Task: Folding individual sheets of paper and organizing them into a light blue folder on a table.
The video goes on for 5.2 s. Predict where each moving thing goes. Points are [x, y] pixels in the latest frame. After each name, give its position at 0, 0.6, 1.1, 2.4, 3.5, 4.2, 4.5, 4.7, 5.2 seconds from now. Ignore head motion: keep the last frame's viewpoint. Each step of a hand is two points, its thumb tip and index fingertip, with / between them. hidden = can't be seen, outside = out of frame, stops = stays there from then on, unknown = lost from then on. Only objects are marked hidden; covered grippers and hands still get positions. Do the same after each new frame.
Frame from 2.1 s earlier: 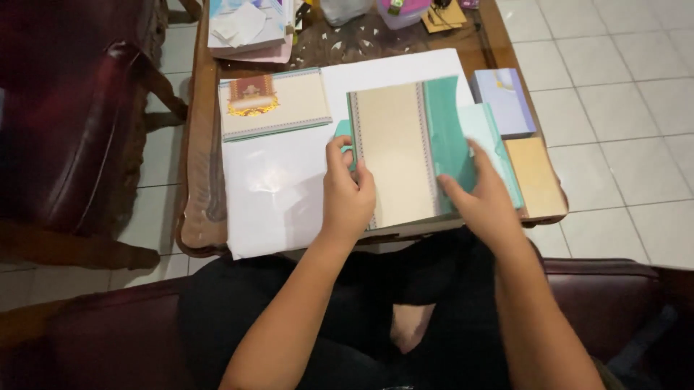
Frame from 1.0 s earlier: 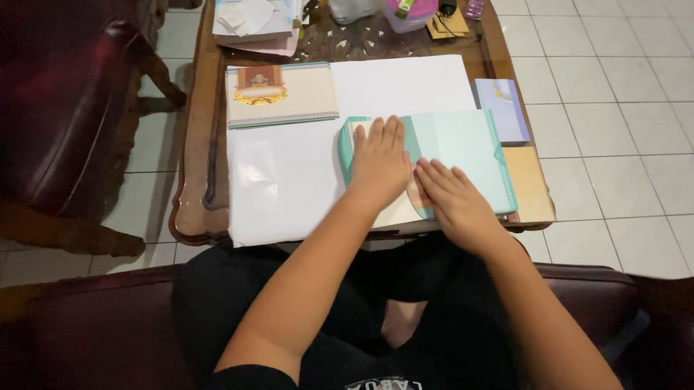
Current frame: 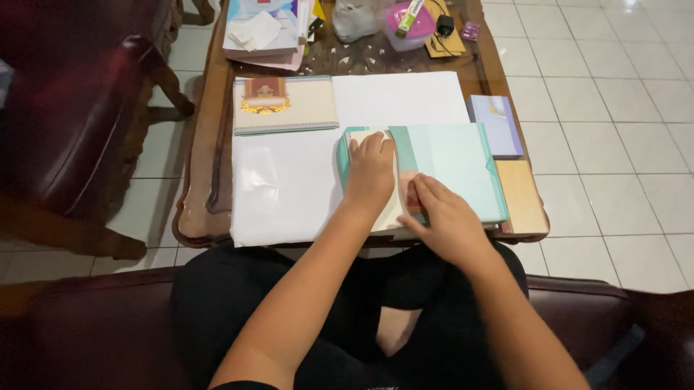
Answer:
cream and teal invitation card: [390, 180] [400, 176] [385, 178] [385, 181] [389, 178] [381, 149] [342, 104] [295, 87] [290, 99]
left hand: [382, 157]/[390, 145] [405, 153]/[415, 152] [402, 154]/[409, 143] [398, 157]/[396, 134] [413, 157]/[415, 134] [369, 187]/[380, 176] [283, 117]/[279, 112] [257, 100]/[227, 73] [250, 117]/[244, 117]
right hand: [402, 215]/[410, 179] [448, 185]/[446, 162] [415, 201]/[414, 194] [419, 207]/[412, 177] [422, 199]/[415, 170] [437, 173]/[437, 146] [386, 122]/[388, 107] [346, 97]/[348, 83] [337, 108]/[338, 95]

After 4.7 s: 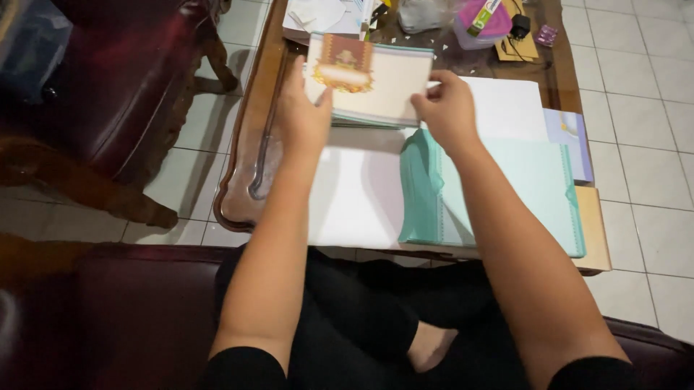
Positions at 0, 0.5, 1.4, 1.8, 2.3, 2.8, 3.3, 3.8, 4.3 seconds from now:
cream and teal invitation card: [369, 80] [356, 91] stops
cream and teal invitation card: [488, 195] [488, 195] [488, 195] [495, 189] [511, 187] [511, 189] [498, 184] [494, 183] [461, 187]
left hand: [326, 91]/[299, 58] [311, 106]/[305, 105] [501, 219]/[505, 187] [505, 224]/[513, 198] [503, 220]/[510, 197] [504, 220]/[511, 198] [517, 195]/[511, 203] [492, 191]/[493, 169] [486, 202]/[492, 178]
right hand: [421, 97]/[424, 81] [403, 106]/[405, 92] [531, 215]/[577, 199] [535, 220]/[591, 206] [591, 217]/[614, 198] [606, 222]/[627, 202] [518, 235]/[522, 211] [535, 239]/[554, 220] [493, 224]/[502, 193]

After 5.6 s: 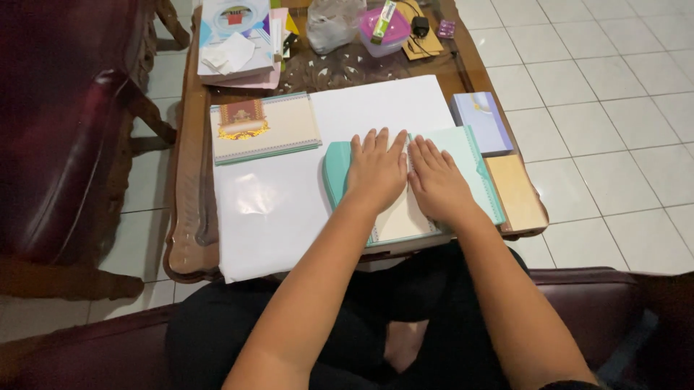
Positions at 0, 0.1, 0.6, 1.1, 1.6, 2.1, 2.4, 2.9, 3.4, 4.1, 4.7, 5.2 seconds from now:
cream and teal invitation card: [390, 192] [390, 193] [386, 191] [383, 190] [383, 193] [387, 192] [376, 191] [385, 181] [376, 196] stops
left hand: [402, 154]/[403, 135] [402, 154]/[403, 136] [402, 155]/[403, 136] [403, 155]/[404, 135] [405, 157]/[410, 136] [417, 225]/[425, 157] [395, 170]/[390, 154] [369, 177]/[356, 134] [374, 171]/[371, 136] [376, 177]/[374, 161] [376, 185]/[367, 161] [360, 180]/[366, 162]
right hand: [410, 176]/[413, 149] [411, 179]/[412, 153] [409, 167]/[405, 141] [414, 192]/[416, 164] [418, 199]/[422, 170] [439, 177]/[429, 156] [460, 162]/[445, 149] [427, 191]/[429, 168] [416, 202]/[399, 189] [415, 210]/[391, 184] [399, 184]/[378, 161] [400, 224]/[405, 175]

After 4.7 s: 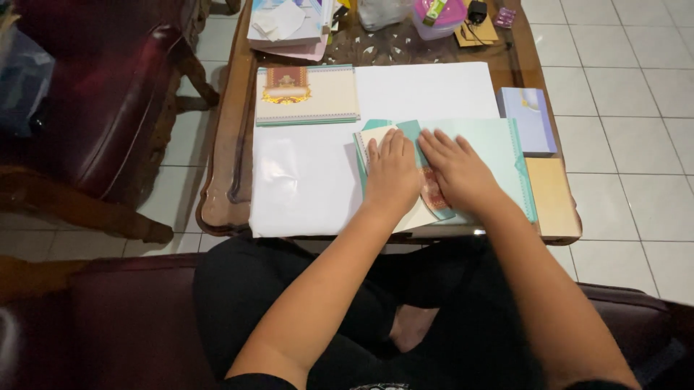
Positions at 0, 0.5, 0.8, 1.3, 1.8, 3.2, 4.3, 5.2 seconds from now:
cream and teal invitation card: [407, 177] [406, 175] [420, 173] [422, 169] [407, 172] [404, 176] [404, 174] [353, 118]
left hand: [412, 167]/[407, 141] [398, 159]/[407, 141] [422, 159]/[441, 151] [427, 158]/[439, 158] [430, 156]/[434, 154] [418, 162]/[411, 132] [432, 188]/[429, 155] [310, 153]/[313, 146]
right hand: [435, 168]/[418, 142] [432, 208]/[444, 159] [476, 196]/[487, 158] [468, 187]/[453, 166] [447, 191]/[439, 162] [428, 177]/[427, 148] [443, 196]/[436, 166] [445, 197]/[443, 162]

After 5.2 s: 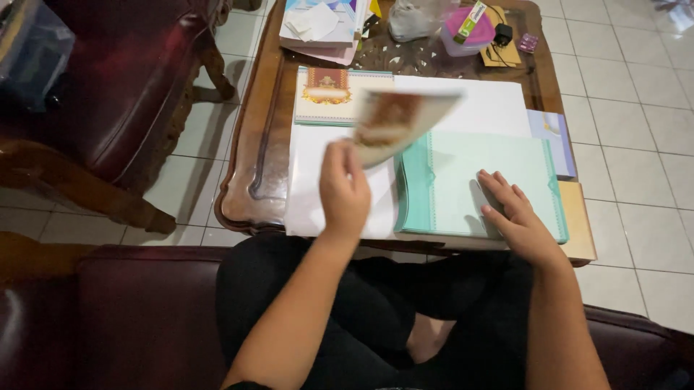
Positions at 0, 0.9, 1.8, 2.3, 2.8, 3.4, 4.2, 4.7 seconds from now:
cream and teal invitation card: [399, 125] [347, 99] stops
cream and teal invitation card: [475, 184] [475, 184] [480, 188] [473, 179] [450, 184] stops
left hand: [359, 156]/[363, 149] [410, 146]/[404, 122] [488, 217]/[504, 189] [474, 215]/[490, 183] [477, 195]/[478, 169] [478, 170]/[477, 144] [475, 170]/[474, 143] [487, 158]/[494, 137]
right hand: [482, 210]/[480, 176] [471, 214]/[475, 180] [549, 207]/[568, 202] [536, 221]/[509, 190] [515, 224]/[493, 198] [509, 217]/[489, 188] [492, 168]/[479, 143] [497, 213]/[487, 182]

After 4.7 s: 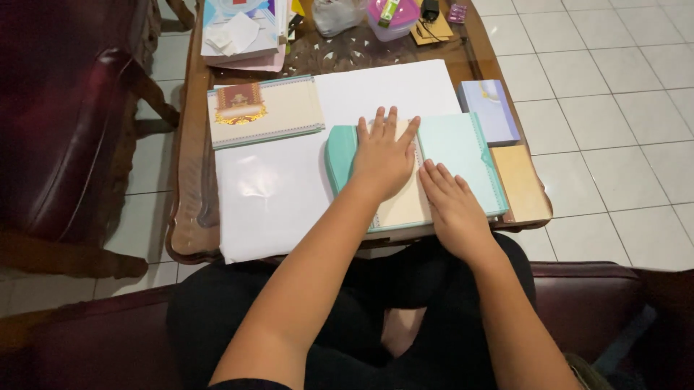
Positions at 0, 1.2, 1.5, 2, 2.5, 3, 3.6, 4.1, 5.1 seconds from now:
cream and teal invitation card: [385, 177] [386, 177] [416, 178] [391, 171] [383, 178] [382, 177] stops
left hand: [410, 144]/[416, 121] [401, 142]/[419, 126] [395, 151]/[404, 140] [355, 161]/[350, 125] [400, 152]/[392, 122] [388, 156]/[387, 135] [387, 158]/[379, 133] [376, 157]/[379, 138] [381, 151]/[395, 158]
right hand: [432, 197]/[418, 167] [428, 198]/[445, 162] [461, 178]/[471, 151] [439, 190]/[436, 160] [429, 185]/[406, 180] [414, 163]/[392, 136] [413, 170]/[391, 144] [417, 218]/[406, 186] [443, 178]/[423, 160]

